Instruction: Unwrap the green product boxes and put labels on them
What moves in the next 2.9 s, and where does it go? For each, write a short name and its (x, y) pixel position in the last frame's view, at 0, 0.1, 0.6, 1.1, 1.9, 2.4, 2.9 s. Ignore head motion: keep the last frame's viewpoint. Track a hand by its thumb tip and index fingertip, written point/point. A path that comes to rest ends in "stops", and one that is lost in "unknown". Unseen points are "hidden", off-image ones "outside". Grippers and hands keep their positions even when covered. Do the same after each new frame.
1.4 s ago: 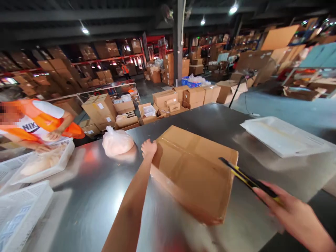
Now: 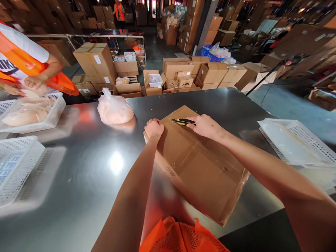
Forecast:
large cardboard box: (195, 162) (197, 162) (198, 158) (197, 157) (191, 152) (189, 148) (185, 146)
black and yellow utility knife: (185, 122) (189, 125) (202, 138) (212, 147) (237, 168) (258, 188) (276, 206)
right hand: (189, 124)/(186, 119) (194, 128)/(190, 123) (209, 141)/(203, 134) (220, 152)/(214, 144) (250, 178)/(239, 165) (275, 202)/(260, 184) (293, 221)/(279, 201)

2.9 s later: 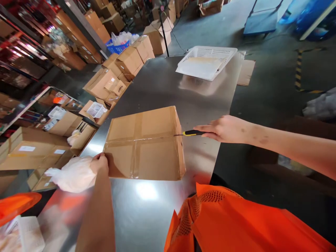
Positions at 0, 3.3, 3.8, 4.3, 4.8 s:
large cardboard box: (144, 143) (158, 138) stops
black and yellow utility knife: (193, 133) (221, 148) (217, 149) (206, 161) (182, 211)
right hand: (203, 133)/(193, 128) (222, 151)/(224, 138) (217, 150)/(222, 140) (206, 163)/(208, 150) (180, 215)/(178, 192)

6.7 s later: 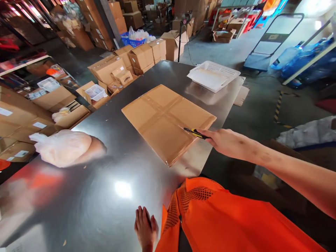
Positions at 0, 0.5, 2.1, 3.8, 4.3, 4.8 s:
large cardboard box: (167, 122) (167, 122) (182, 112) (170, 125) (170, 127) (172, 134)
black and yellow utility knife: (196, 133) hidden (208, 115) hidden hidden hidden
left hand: (149, 216)/(142, 206) (150, 216)/(144, 205) (189, 145)/(190, 147) (143, 147)/(139, 146) (159, 116)/(154, 133) (206, 198)/(202, 194)

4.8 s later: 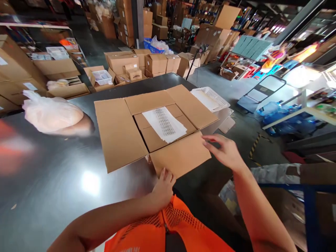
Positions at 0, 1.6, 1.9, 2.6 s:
clear plastic sheet: (165, 122) (183, 119) (180, 124) (165, 147)
left hand: (172, 191)/(169, 188) (165, 176)/(169, 173) (171, 173)/(174, 167) (163, 156)/(159, 148)
right hand: (202, 141)/(200, 138) (186, 122)/(187, 115) unknown

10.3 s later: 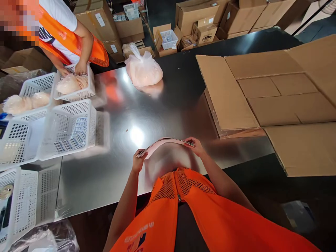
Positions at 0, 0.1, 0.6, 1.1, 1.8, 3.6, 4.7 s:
stack of green label sheets with white backs: (165, 142) (166, 142) (160, 153) (166, 140) (174, 141) (188, 143) (189, 145)
green label sheet: hidden hidden hidden hidden (147, 146) (143, 137) (143, 137)
left hand: (147, 150)/(145, 151) (147, 148)/(146, 148) (151, 140)/(155, 141) (151, 149)/(153, 158) (144, 140)/(143, 140) (154, 139)/(152, 139) (179, 135)/(178, 139)
right hand: (182, 143)/(183, 141) (181, 144)/(181, 141) (172, 174)/(163, 167) (173, 144)/(176, 136) (179, 143)/(182, 137) (194, 136)/(192, 136) (198, 137)/(196, 137)

